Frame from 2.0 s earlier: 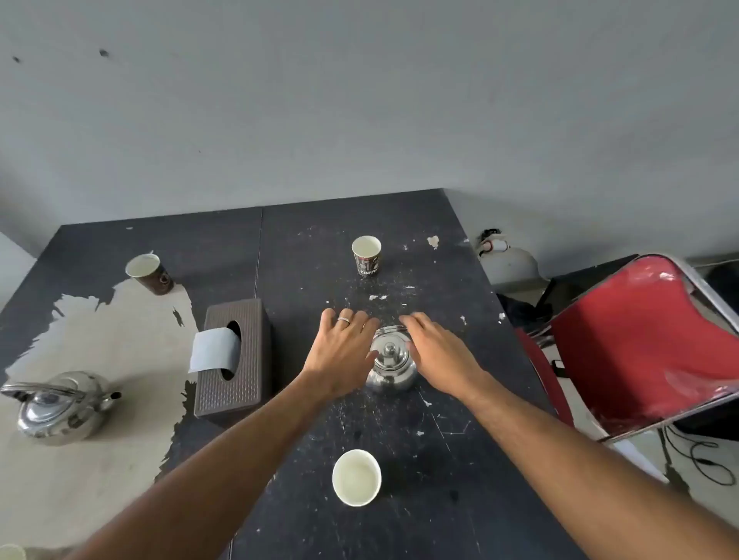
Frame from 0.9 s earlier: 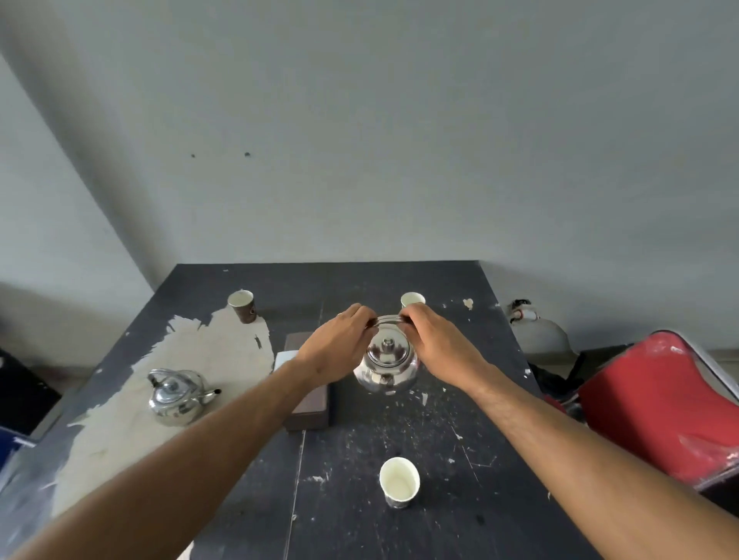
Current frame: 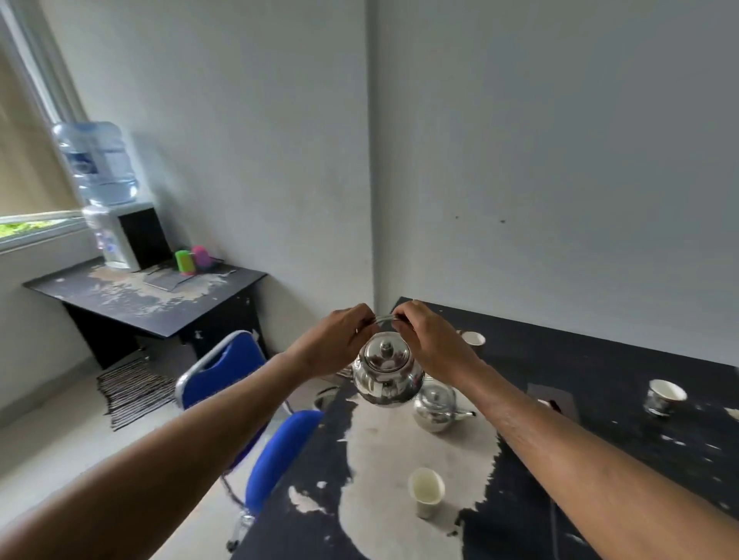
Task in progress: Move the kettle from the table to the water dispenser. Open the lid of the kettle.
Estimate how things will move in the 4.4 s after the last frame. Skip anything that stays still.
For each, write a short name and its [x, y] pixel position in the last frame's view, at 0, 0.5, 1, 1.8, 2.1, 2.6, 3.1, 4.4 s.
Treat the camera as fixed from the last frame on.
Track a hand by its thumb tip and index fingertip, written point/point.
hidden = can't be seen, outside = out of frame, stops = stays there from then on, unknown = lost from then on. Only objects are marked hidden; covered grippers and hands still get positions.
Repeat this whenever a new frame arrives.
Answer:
small steel kettle: [387, 368] [143, 358] [12, 324] outside outside [36, 237] [65, 248] [95, 263]
steel kettle lid: [387, 352] [147, 342] [15, 312] outside outside [40, 234] [69, 247] [97, 262]
left hand: [377, 323]/[369, 326] [135, 317]/[131, 323] outside outside outside [35, 225]/[37, 227] [69, 241]/[70, 242] [84, 266]/[92, 264]
right hand: [394, 319]/[396, 323] [155, 310]/[162, 311] [21, 288]/[28, 289] outside [1, 230]/[9, 232] [43, 224]/[50, 225] [72, 240]/[78, 242] [90, 267]/[92, 269]

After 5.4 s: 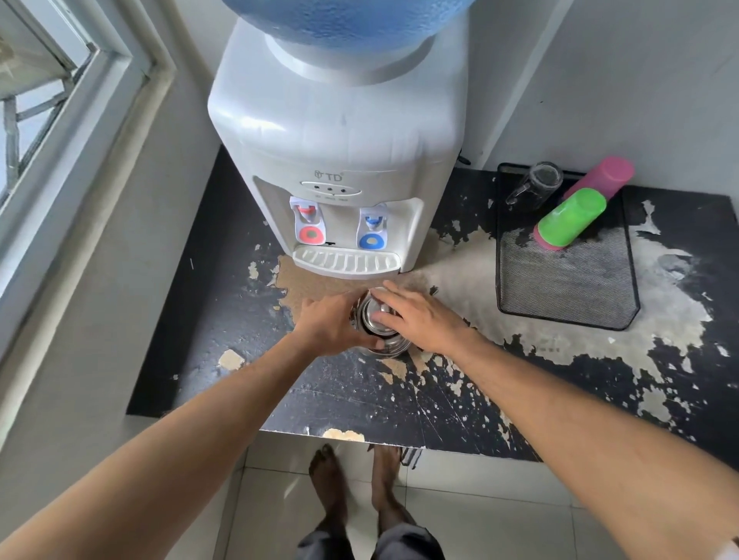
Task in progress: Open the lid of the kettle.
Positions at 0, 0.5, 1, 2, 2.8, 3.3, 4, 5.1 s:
left hand: [389, 341]/[372, 286] [387, 337]/[369, 281] [386, 336]/[379, 279] [385, 336]/[366, 280] [386, 340]/[373, 282] [393, 363]/[370, 282] [397, 349]/[375, 285] [397, 339]/[382, 292]
right hand: [375, 314]/[375, 290] [376, 313]/[385, 301] [377, 307]/[390, 306] [367, 317]/[385, 282] [378, 313]/[390, 304] [371, 341]/[385, 317] [377, 316]/[389, 311] [377, 296]/[400, 308]

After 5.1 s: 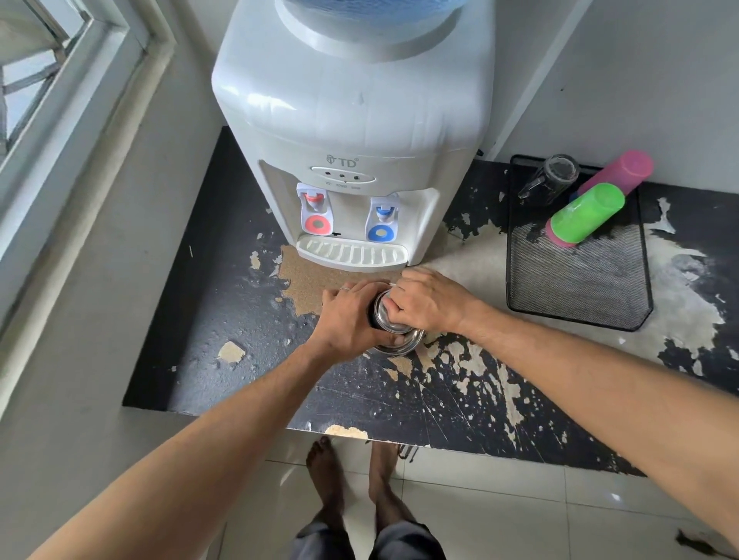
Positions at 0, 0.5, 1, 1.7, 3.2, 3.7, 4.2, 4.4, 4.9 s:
left hand: [405, 336]/[390, 286] [406, 339]/[388, 291] [409, 345]/[391, 289] [377, 321]/[365, 311] [369, 311]/[363, 292] [369, 312]/[365, 293] [368, 317]/[366, 298] [367, 317]/[367, 301] [390, 289]/[377, 297]
right hand: [385, 291]/[409, 304] [391, 291]/[407, 318] [378, 332]/[399, 296] [374, 314]/[396, 288] [375, 301]/[398, 293] [381, 298]/[395, 294] [400, 293]/[402, 298] [388, 296]/[397, 280] [389, 320]/[416, 298]

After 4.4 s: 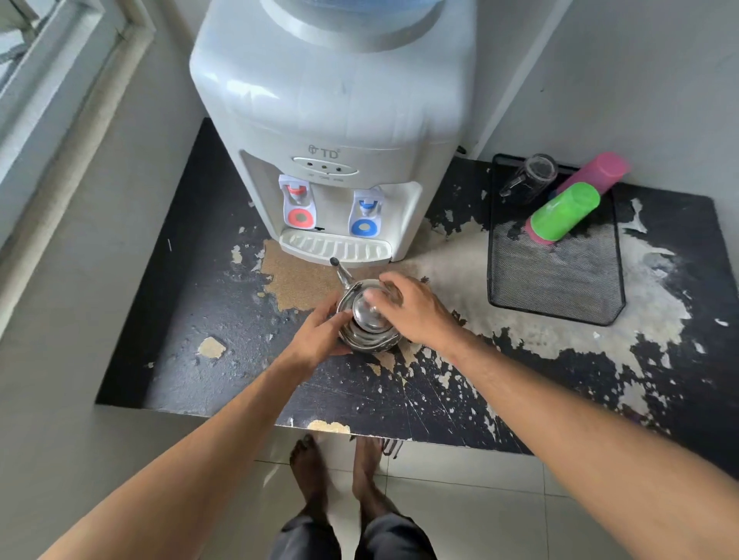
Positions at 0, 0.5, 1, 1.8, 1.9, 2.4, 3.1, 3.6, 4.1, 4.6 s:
small steel kettle: [369, 316] [382, 320] [389, 317] stops
steel kettle lid: [373, 309] [384, 310] [393, 308] [395, 308] [395, 308] [396, 307] [394, 307] [397, 309] [394, 308] [408, 303]
left hand: [350, 312]/[350, 296] [372, 283]/[360, 291] [371, 312]/[374, 288] [372, 312]/[368, 288] [373, 313]/[369, 288] [398, 340]/[389, 281] [399, 336]/[390, 287] stops
right hand: [371, 291]/[380, 275] [371, 315]/[398, 293] [373, 310]/[423, 285] [394, 300]/[423, 280] [393, 300]/[420, 281] [395, 305]/[410, 309] [390, 297]/[410, 302] [414, 287]/[417, 305] [392, 294]/[409, 300] [418, 283]/[417, 304]

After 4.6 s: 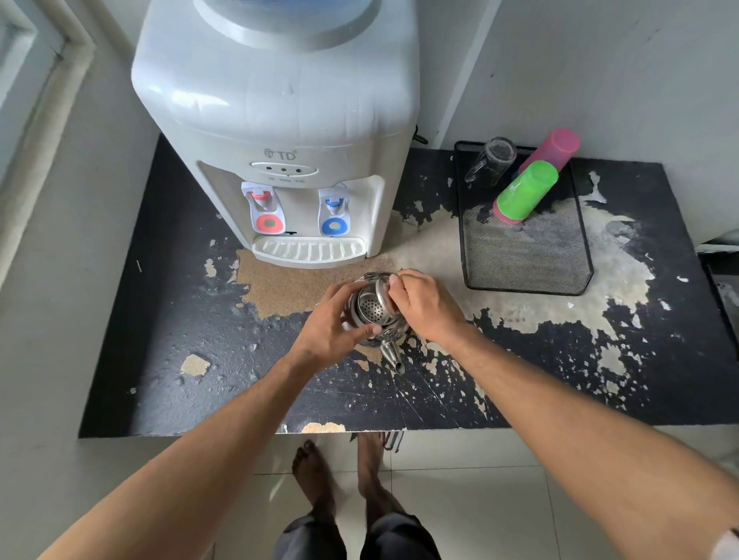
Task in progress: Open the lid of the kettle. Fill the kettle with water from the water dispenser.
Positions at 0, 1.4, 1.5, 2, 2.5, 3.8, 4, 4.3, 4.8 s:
small steel kettle: [374, 312] [379, 311] [377, 311] [362, 294] [343, 275] [335, 259] stops
steel kettle lid: [387, 296] hidden hidden hidden [423, 299] stops
blue dispenser tap lever: [334, 222] [334, 222] [334, 222] [334, 222] [334, 222] [336, 230] [325, 232] [309, 222] [308, 222]
left hand: [382, 331]/[366, 283] [370, 313]/[364, 284] [366, 312]/[357, 287] [346, 276]/[342, 273] [324, 240]/[331, 253] [320, 225]/[321, 231] [308, 216]/[311, 221] [290, 203]/[297, 221] [291, 203]/[295, 225]
right hand: [395, 275]/[396, 296] [394, 283]/[402, 281] [388, 289]/[400, 275] [373, 282]/[383, 264] [352, 266]/[361, 269] [339, 251]/[343, 252] stops

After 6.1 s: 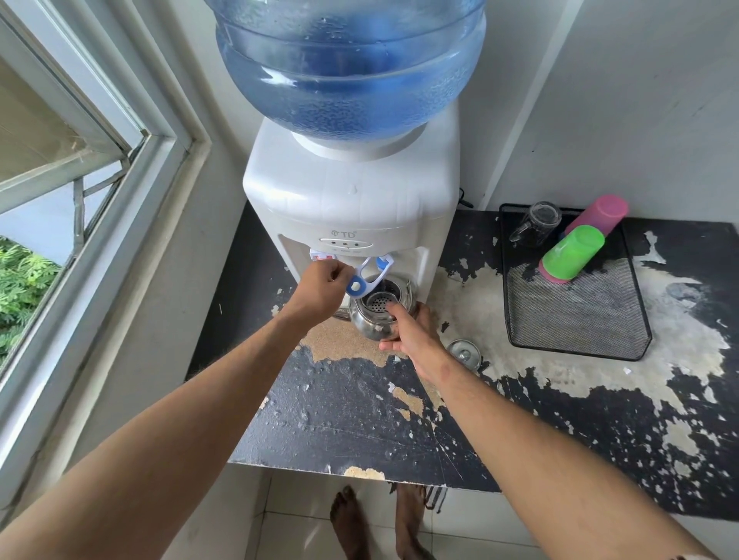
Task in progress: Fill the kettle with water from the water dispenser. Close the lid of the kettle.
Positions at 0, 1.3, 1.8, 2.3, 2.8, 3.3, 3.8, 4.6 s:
small steel kettle: [381, 308] [383, 311] [385, 316] [404, 351] [412, 364] [414, 363] [411, 368] [408, 368]
steel kettle lid: [463, 354] [463, 354] [463, 354] [463, 354] [463, 354] [460, 354] [414, 348] [411, 353]
blue dispenser tap lever: [361, 282] [384, 283] stops
left hand: [350, 266]/[351, 281] [370, 277]/[370, 288] [369, 289]/[358, 296] [401, 360]/[386, 319] [401, 365]/[406, 328] [402, 362]/[405, 325] [398, 355]/[404, 336] [401, 359]/[409, 341]
right hand: [386, 304]/[400, 304] [389, 306]/[395, 303] [391, 311]/[405, 307] [412, 354]/[428, 350] [433, 352]/[442, 357] [461, 361]/[459, 350] [418, 354]/[417, 343] [416, 362]/[414, 356]

